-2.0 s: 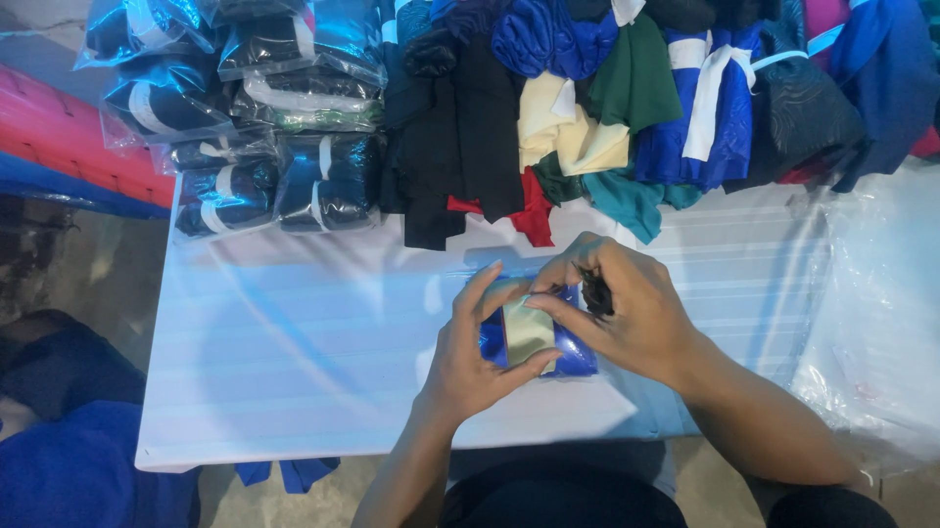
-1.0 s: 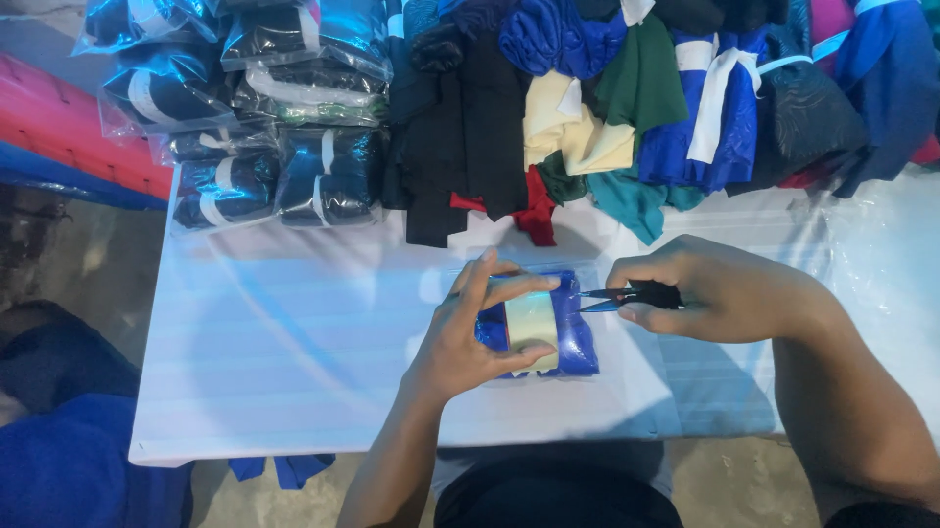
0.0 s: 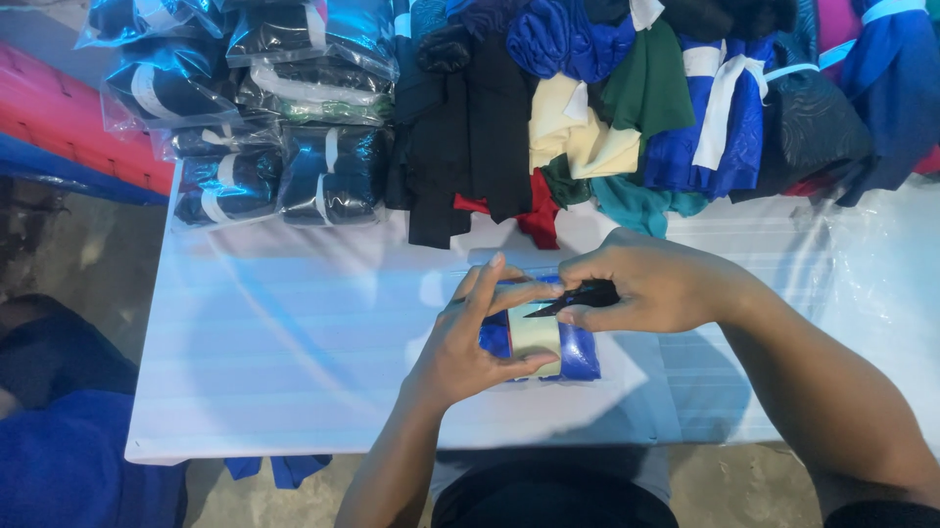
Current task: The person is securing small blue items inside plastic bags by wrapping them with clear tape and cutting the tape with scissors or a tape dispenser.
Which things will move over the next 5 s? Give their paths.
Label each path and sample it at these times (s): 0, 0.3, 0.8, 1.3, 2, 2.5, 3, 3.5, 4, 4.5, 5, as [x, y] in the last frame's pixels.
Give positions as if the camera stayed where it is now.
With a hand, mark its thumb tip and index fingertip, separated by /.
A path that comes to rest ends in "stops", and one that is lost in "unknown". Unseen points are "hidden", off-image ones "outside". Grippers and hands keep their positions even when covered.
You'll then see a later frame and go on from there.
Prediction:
roll of clear tape: [533, 336] [535, 336] [538, 335] [536, 337] [520, 326] [587, 320] [737, 280] [765, 280] [759, 284] [767, 274] [767, 274]
black thread snips: [579, 299] [577, 301] [582, 299] [576, 295] [584, 333] [645, 372] [729, 308] [792, 280] [781, 269] [790, 275] [790, 275]
left hand: [556, 354]/[502, 249] [557, 355]/[505, 252] [558, 354]/[506, 251] [557, 356]/[503, 253] [532, 331]/[419, 257] [596, 345]/[554, 358] [528, 333]/[493, 289] [522, 330]/[501, 288] [516, 337]/[474, 289] [561, 388]/[545, 358] [499, 296]/[469, 241]
right hand: [568, 303]/[573, 321] [561, 305]/[565, 331] [563, 309]/[581, 328] [562, 307]/[584, 325] [519, 359]/[569, 330] [583, 369]/[636, 366] [700, 309]/[738, 314] [756, 272]/[792, 277] [755, 261]/[811, 252] [553, 360]/[544, 344] [599, 320]/[594, 310]

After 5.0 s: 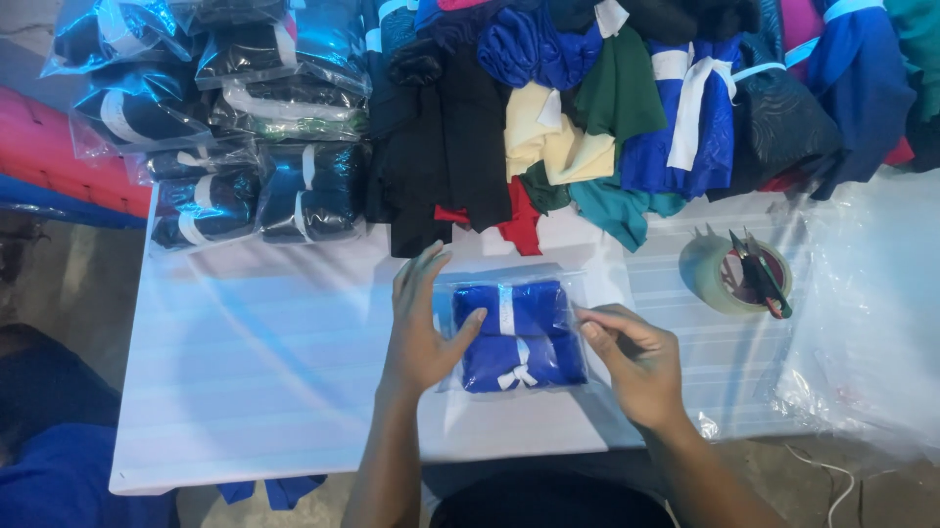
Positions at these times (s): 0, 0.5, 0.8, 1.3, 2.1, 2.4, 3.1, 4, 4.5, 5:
blue fabric bundles in clear plastic bag: [519, 334] [519, 315] [516, 340] [527, 342] [533, 342] [535, 342] [540, 344] [531, 345] [513, 348] [491, 345]
left hand: [480, 308]/[447, 254] [530, 365]/[496, 348] [503, 403]/[514, 376] [554, 371]/[552, 311] [572, 387]/[555, 303] [579, 393]/[560, 301] [534, 340]/[560, 302] [545, 359]/[546, 306] [488, 371]/[488, 294] [472, 329]/[443, 267]
right hand: [580, 326]/[575, 316] [552, 394]/[555, 344] [573, 364]/[558, 333] [574, 356]/[568, 337] [564, 372]/[550, 350] [555, 358]/[550, 352] [551, 360]/[561, 318] [547, 343]/[562, 319] [562, 331]/[552, 327] [544, 360]/[545, 349]

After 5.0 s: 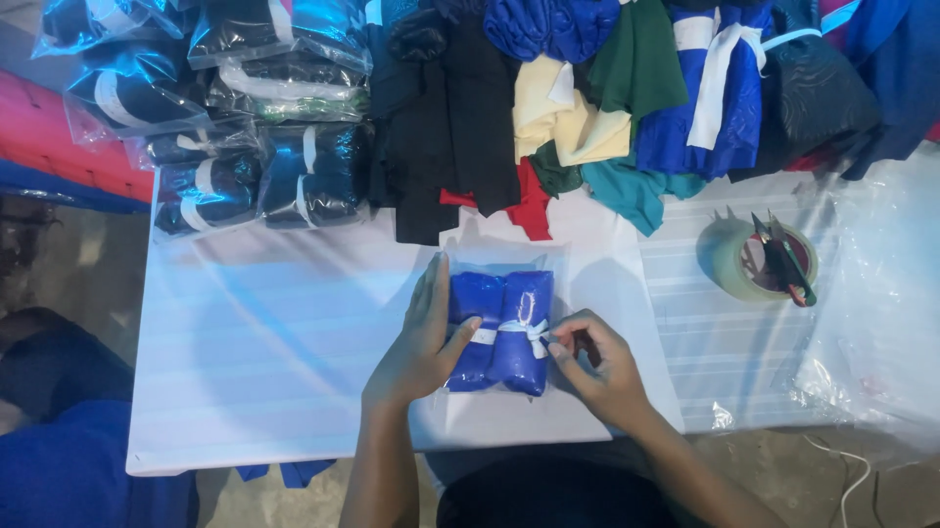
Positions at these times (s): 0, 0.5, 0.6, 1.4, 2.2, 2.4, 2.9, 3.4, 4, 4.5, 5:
blue fabric bundles in clear plastic bag: [498, 331] [508, 336] [505, 334] [529, 341] stops
roll of clear tape: [764, 263] [764, 263] [764, 263] [771, 270] [600, 378] [583, 370] [551, 364] [538, 361] [540, 358] [538, 362] [533, 353]
black thread snips: [784, 261] [784, 261] [784, 261] [780, 254] [661, 372] [701, 362] [625, 330] [617, 370] [676, 318] [636, 302] [614, 291]
left hand: [477, 316]/[447, 252] [487, 309]/[487, 264] [485, 306]/[486, 262] [500, 366]/[465, 363] [614, 439]/[562, 311] [597, 410]/[527, 294] [567, 400]/[516, 281] [574, 381]/[513, 266] [570, 362]/[519, 271] [566, 374]/[494, 263] [563, 369]/[465, 274]
right hand: [552, 347]/[553, 336] [565, 274]/[558, 273] [561, 271]/[551, 273] [722, 274]/[806, 252] [597, 415]/[588, 318] [630, 362]/[656, 357] [551, 320]/[591, 323] [548, 331]/[604, 356] [559, 326]/[632, 329] [536, 293]/[607, 302] [526, 281]/[595, 287]

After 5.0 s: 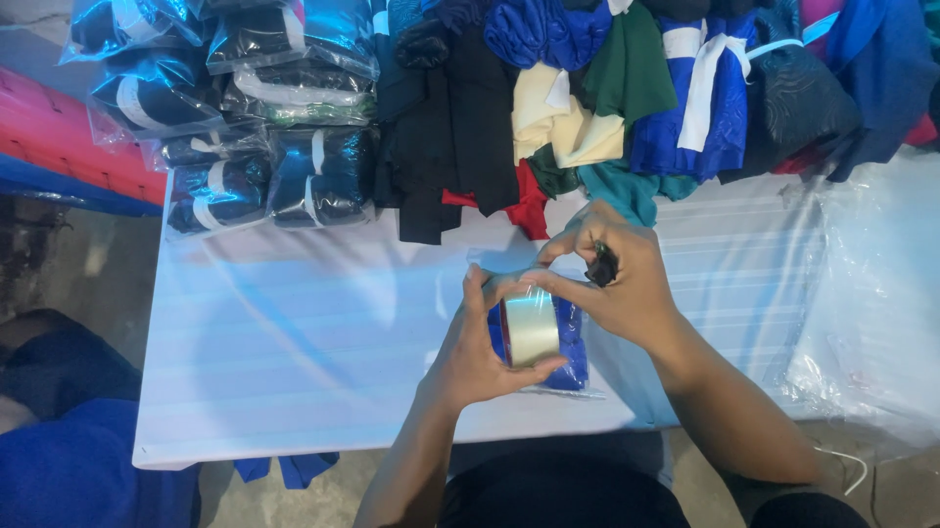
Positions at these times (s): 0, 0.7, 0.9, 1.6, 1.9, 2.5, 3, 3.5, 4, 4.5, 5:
roll of clear tape: [529, 326] [522, 324] [525, 326] [526, 333] [530, 333] [528, 328] [529, 330] [521, 318] [745, 263] [744, 275] [742, 263]
black thread snips: [602, 265] [623, 286] [606, 294] [577, 294] [576, 291] [583, 287] [568, 288] [600, 323] [739, 299] [769, 283] [760, 266]
left hand: [560, 358]/[466, 264] [560, 357]/[478, 262] [565, 359]/[483, 261] [568, 358]/[486, 264] [570, 360]/[492, 267] [569, 360]/[490, 262] [568, 360]/[496, 262] [548, 329]/[413, 268] [504, 331]/[446, 272] [491, 342]/[428, 279] [538, 372]/[495, 294]
right hand: [524, 270]/[589, 275] [615, 298]/[622, 304] [595, 309]/[602, 313] [572, 298]/[580, 325] [571, 299]/[576, 324] [580, 296]/[593, 322] [563, 298]/[567, 319] [556, 385]/[597, 327] [722, 302]/[745, 297] [728, 297]/[776, 290] [714, 267]/[734, 253]

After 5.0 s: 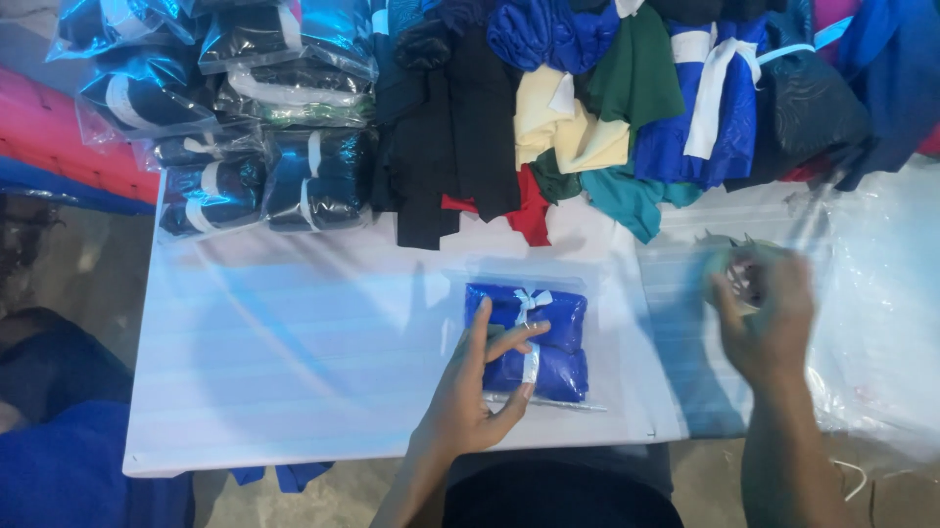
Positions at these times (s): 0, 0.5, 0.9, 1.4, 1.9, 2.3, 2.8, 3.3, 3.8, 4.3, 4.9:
blue fabric bundles in clear plastic bag: [527, 343] [527, 343] [527, 343] [516, 325] [519, 324] [493, 316] [485, 320] [483, 319] [486, 322] [492, 323] [497, 324]
left hand: [535, 384]/[492, 305] [549, 418]/[521, 325] [475, 327]/[437, 269] [495, 323]/[446, 288] [505, 408]/[518, 390] [496, 333]/[508, 285] [499, 352]/[507, 284] [499, 337]/[499, 282] [512, 344]/[506, 279] [523, 348]/[514, 281] [527, 350]/[523, 283]
right hand: [716, 276]/[737, 262] [563, 349]/[550, 343] [620, 317]/[611, 309] [554, 343]/[628, 253] [558, 324]/[598, 255] [528, 319]/[563, 247] [521, 326]/[552, 247] [555, 292]/[547, 269] [512, 303]/[517, 307] [501, 315]/[512, 309] [496, 320]/[515, 314]

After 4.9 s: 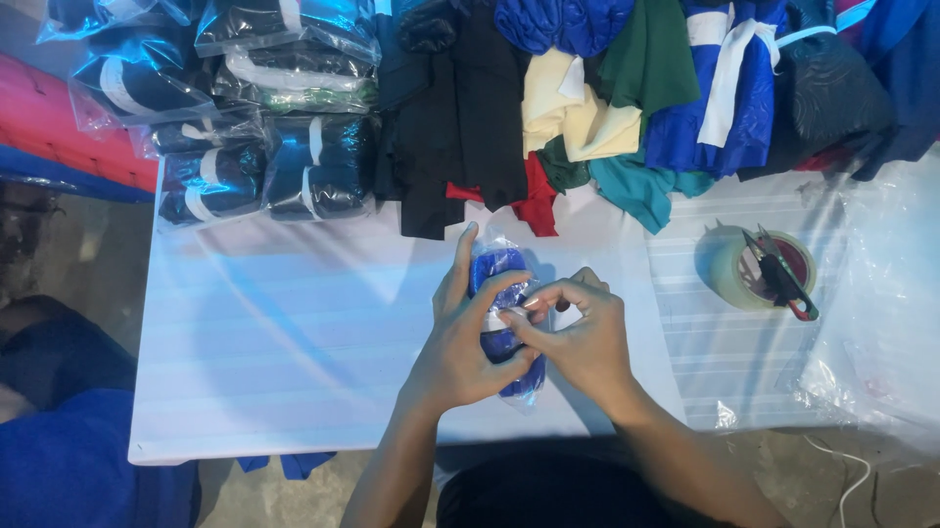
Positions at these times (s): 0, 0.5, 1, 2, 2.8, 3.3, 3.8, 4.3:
blue fabric bundles in clear plastic bag: [505, 321] [507, 320] [507, 318] [464, 327] [542, 325] [542, 328] [544, 337] [528, 340]
left hand: [536, 348]/[532, 280] [507, 313]/[530, 276] [516, 324]/[531, 278] [456, 321]/[405, 254] [451, 285]/[453, 261] [490, 256]/[498, 252] [467, 292]/[470, 290] [457, 301]/[458, 292]
right hand: [504, 317]/[524, 311] [507, 317]/[524, 303] [521, 300]/[527, 301] [523, 316]/[534, 305] [620, 269]/[596, 262] [626, 302]/[629, 290] [610, 285]/[611, 285] [608, 328]/[595, 282]

